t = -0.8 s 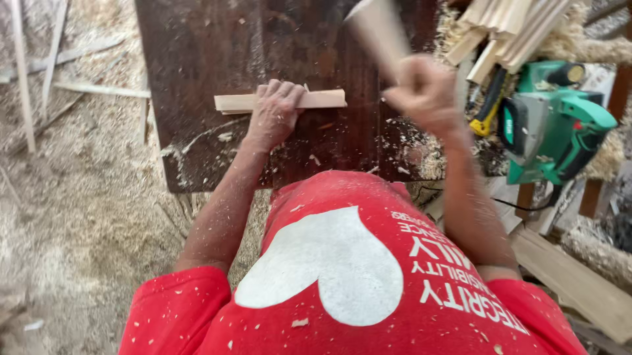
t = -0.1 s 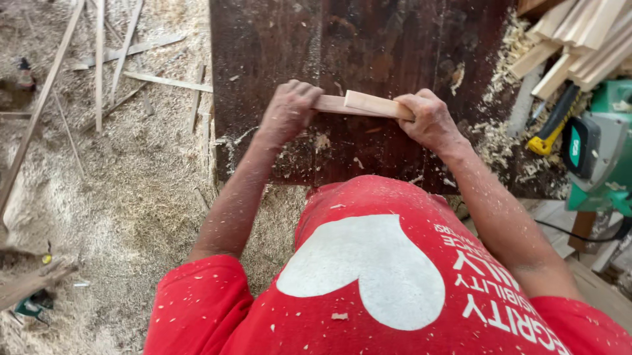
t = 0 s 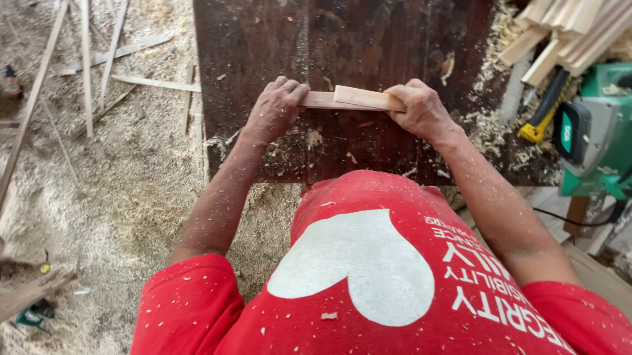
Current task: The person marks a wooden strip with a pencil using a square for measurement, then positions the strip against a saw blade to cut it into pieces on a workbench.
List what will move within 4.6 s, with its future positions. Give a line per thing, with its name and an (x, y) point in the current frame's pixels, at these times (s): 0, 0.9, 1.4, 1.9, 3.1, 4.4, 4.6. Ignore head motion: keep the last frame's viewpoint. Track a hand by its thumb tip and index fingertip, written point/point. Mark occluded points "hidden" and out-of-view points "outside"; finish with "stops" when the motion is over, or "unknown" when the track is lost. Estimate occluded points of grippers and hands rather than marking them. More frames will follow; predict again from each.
short pale wooden block: (373, 100) (364, 99) (370, 100) (370, 100) (385, 80) outside outside
pale wooden strip: (332, 101) (332, 102) (339, 102) (338, 102) (338, 80) outside outside
left hand: (295, 103)/(304, 91) (315, 100)/(321, 89) (321, 104)/(323, 89) (319, 104)/(325, 88) (308, 87)/(313, 73) outside outside
right hand: (391, 107)/(388, 95) (371, 103)/(371, 97) (375, 104)/(378, 102) (375, 103)/(377, 99) (417, 78)/(413, 78) outside outside

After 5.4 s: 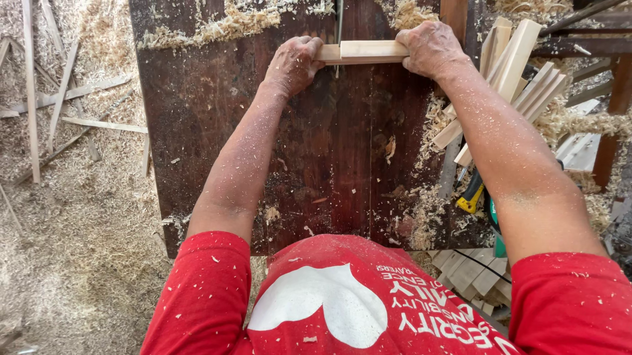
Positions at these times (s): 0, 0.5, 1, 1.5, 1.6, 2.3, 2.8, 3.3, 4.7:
short pale wooden block: (381, 48) (380, 43) (384, 152) (406, 210) (406, 210) (406, 210) (406, 210) (406, 210) (303, 183)
pale wooden strip: (357, 60) (373, 55) (380, 157) (401, 213) stops
small wooden offcut: hidden (317, 48) (266, 194) (279, 232) (283, 233) (236, 283) hidden hidden hidden
left hand: (321, 62)/(318, 49) (315, 55)/(309, 52) (266, 199)/(259, 190) (288, 235)/(276, 228) (288, 238)/(275, 227) (253, 268)/(243, 265) (237, 317)/(239, 329) (194, 252)/(195, 253) (261, 210)/(258, 209)
right hand: (410, 55)/(406, 47) (411, 58)/(406, 45) (399, 178)/(403, 167) (439, 277)/(443, 273) (453, 330)/(451, 339) (457, 296)/(455, 298) (452, 273)/(450, 280) (422, 288)/(429, 300) (324, 196)/(311, 179)

